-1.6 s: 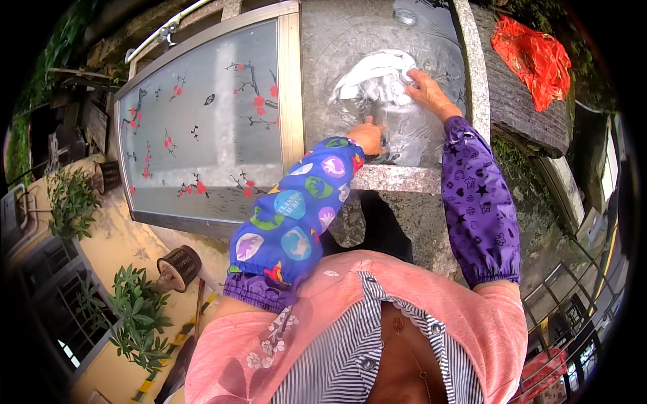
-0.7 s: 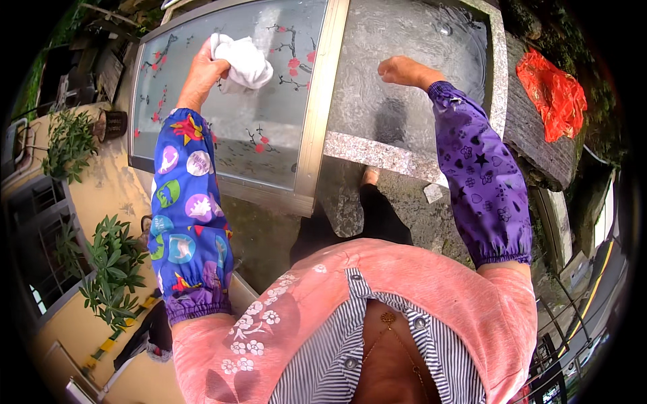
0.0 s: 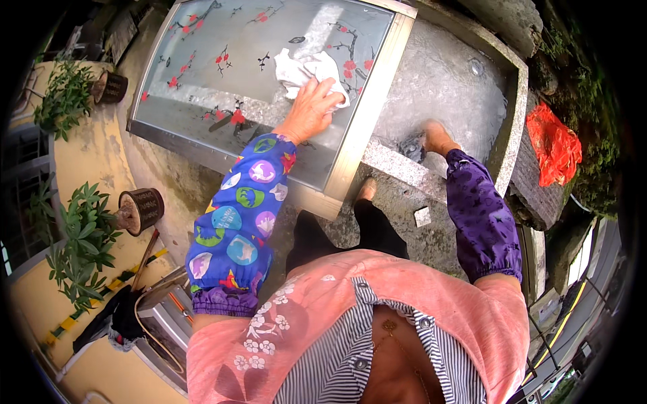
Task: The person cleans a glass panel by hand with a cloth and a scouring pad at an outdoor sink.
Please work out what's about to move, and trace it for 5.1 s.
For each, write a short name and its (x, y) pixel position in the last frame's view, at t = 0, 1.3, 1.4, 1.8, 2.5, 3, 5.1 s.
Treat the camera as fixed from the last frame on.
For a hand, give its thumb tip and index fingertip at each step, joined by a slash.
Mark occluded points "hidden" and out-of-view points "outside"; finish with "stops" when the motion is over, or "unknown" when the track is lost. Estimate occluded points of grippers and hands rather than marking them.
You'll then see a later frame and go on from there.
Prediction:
white cloth: (308, 75) (236, 61) stops
dark steel wool scouring pad: (412, 147) (335, 80) (329, 110) (379, 28) (371, 82) (387, 29) (448, 132)
left hand: (325, 114)/(341, 99) (295, 90)/(298, 63) (297, 92)/(297, 63) (299, 93)/(300, 64) (292, 94)/(292, 66) (290, 96)/(292, 67) (300, 94)/(303, 64)
right hand: (423, 137)/(420, 128) (339, 99)/(346, 70) (335, 135)/(333, 104) (382, 38)/(385, 20) (380, 106)/(374, 85) (392, 41)/(390, 26) (447, 132)/(454, 122)

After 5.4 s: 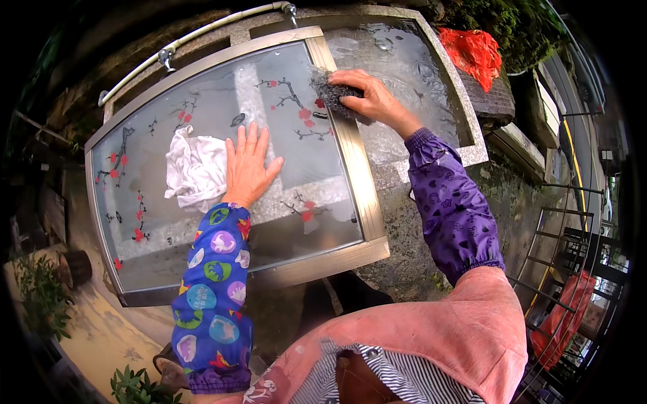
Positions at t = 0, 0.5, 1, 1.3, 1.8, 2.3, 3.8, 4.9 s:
dark steel wool scouring pad: (336, 93) (329, 109) (349, 171) (329, 85) (344, 128) (368, 167) (372, 197) (324, 56)
left hand: (278, 160)/(265, 130) (284, 158)/(272, 128) (284, 155)/(274, 125) (283, 160)/(274, 131) (293, 186)/(284, 153) (299, 223)/(296, 187) (298, 221)/(293, 186) (277, 199)/(269, 161)
right hand: (345, 97)/(332, 84) (340, 111)/(320, 102) (366, 177)/(348, 169) (340, 98)/(326, 88) (361, 141)/(345, 129) (377, 180)/(367, 166) (373, 201)/(368, 189) (330, 66)/(328, 60)

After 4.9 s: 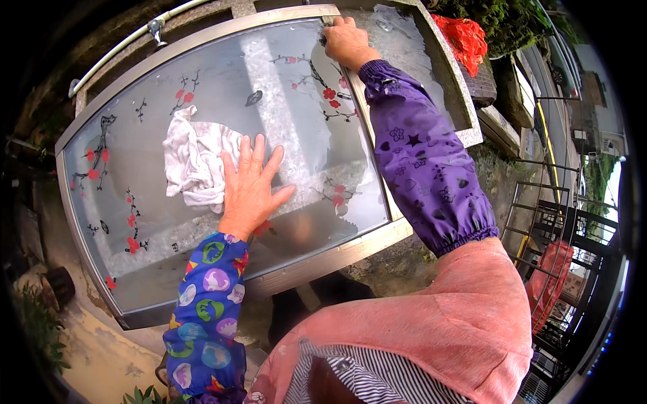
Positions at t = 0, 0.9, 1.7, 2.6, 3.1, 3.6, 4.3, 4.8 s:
dark steel wool scouring pad: (328, 37) (416, 108) (393, 196) (385, 207) (392, 203) (378, 207) (221, 257) (213, 255)
left hand: (289, 189)/(280, 148) (285, 182)/(282, 143) (301, 227)/(311, 201) (252, 248)/(247, 220) unknown
right hand: (334, 48)/(331, 41) (412, 110)/(410, 100) (386, 206)/(387, 191) (379, 209)/(380, 199) (377, 207)/(379, 195) (365, 211)/(366, 197) (227, 263)/(224, 251) (217, 264)/(213, 252)

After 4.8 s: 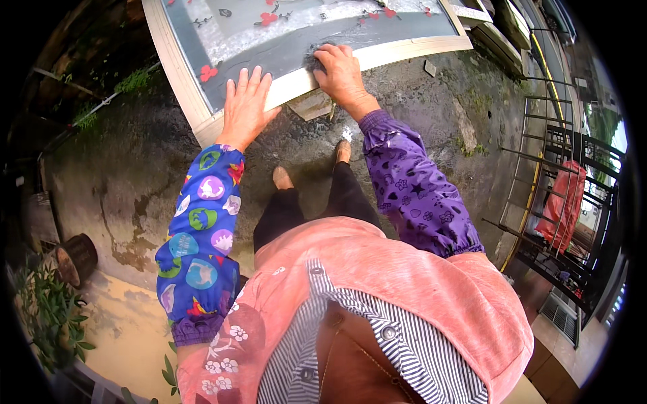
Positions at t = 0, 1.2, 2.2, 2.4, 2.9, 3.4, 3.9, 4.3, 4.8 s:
dark steel wool scouring pad: (315, 61) (210, 118) (213, 117) (224, 114) (251, 100) (220, 118) (204, 131) (216, 123) (236, 101)
left hand: (275, 108)/(268, 73) (202, 104)/(212, 102) (177, 116)/(204, 100) (171, 124)/(199, 108) (177, 117)/(205, 101) (177, 115)/(206, 100) (176, 117)/(208, 100) (179, 116)/(209, 100) (189, 114)/(217, 98)
right hand: (318, 71)/(316, 57) (230, 127)/(219, 112) (238, 120)/(224, 124) (246, 116)/(231, 119) (266, 104)/(253, 106) (241, 119)/(228, 123) (233, 130)/(219, 134) (233, 124)/(216, 123) (255, 110)/(243, 109)

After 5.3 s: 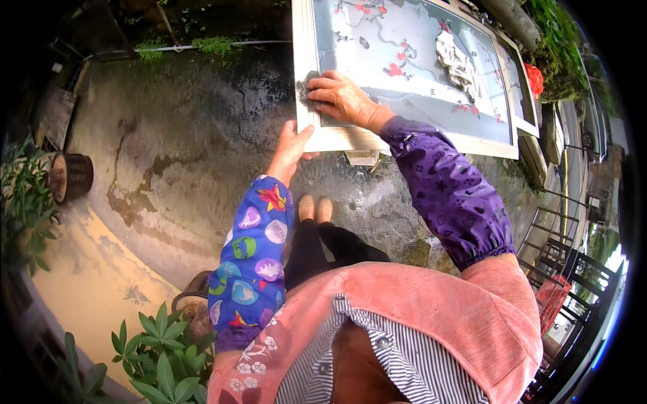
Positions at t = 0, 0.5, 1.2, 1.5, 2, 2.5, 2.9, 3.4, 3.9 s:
white cloth: (456, 64) (456, 64) (456, 64) (456, 64) (456, 64) (461, 71) (393, 45) (356, 46) (356, 46)
dark steel wool scouring pad: (310, 89) (300, 58) (404, 28) (410, 49) (465, 102) (476, 118) (469, 106) (504, 105) (492, 69)
left hand: (316, 121)/(312, 122) (311, 127)/(302, 131) (345, 99)/(337, 70) (358, 73)/(350, 45) (419, 74)/(419, 49) (436, 78)/(445, 77) (372, 45)/(376, 35) (441, 90)/(441, 66) (438, 68)/(433, 46)
right hand: (325, 104)/(318, 94) (305, 76)/(299, 68) (397, 38)/(397, 27) (409, 67)/(407, 55) (465, 113)/(465, 99) (476, 123)/(482, 110) (467, 114)/(472, 100) (502, 100)/(506, 97) (497, 70)/(494, 61)

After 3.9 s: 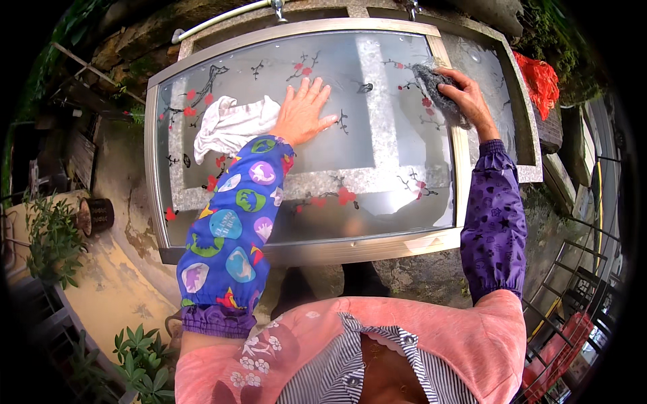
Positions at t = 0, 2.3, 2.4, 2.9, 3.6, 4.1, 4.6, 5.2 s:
dark steel wool scouring pad: (437, 89) (339, 18) (258, 35) (309, 24) (307, 22) (364, 18) (480, 99) (453, 34)
left hand: (332, 120)/(325, 89) (253, 133)/(248, 104) (257, 133)/(253, 104) (263, 133)/(258, 103) (265, 125)/(258, 95) (263, 120)/(256, 89) unknown
right hand: (444, 89)/(439, 74) (331, 29)/(338, 23) (263, 48)/(264, 40) (306, 36)/(307, 32) (315, 35)/(310, 29) (377, 33)/(373, 28) (481, 103)/(480, 98) (445, 33)/(444, 28)

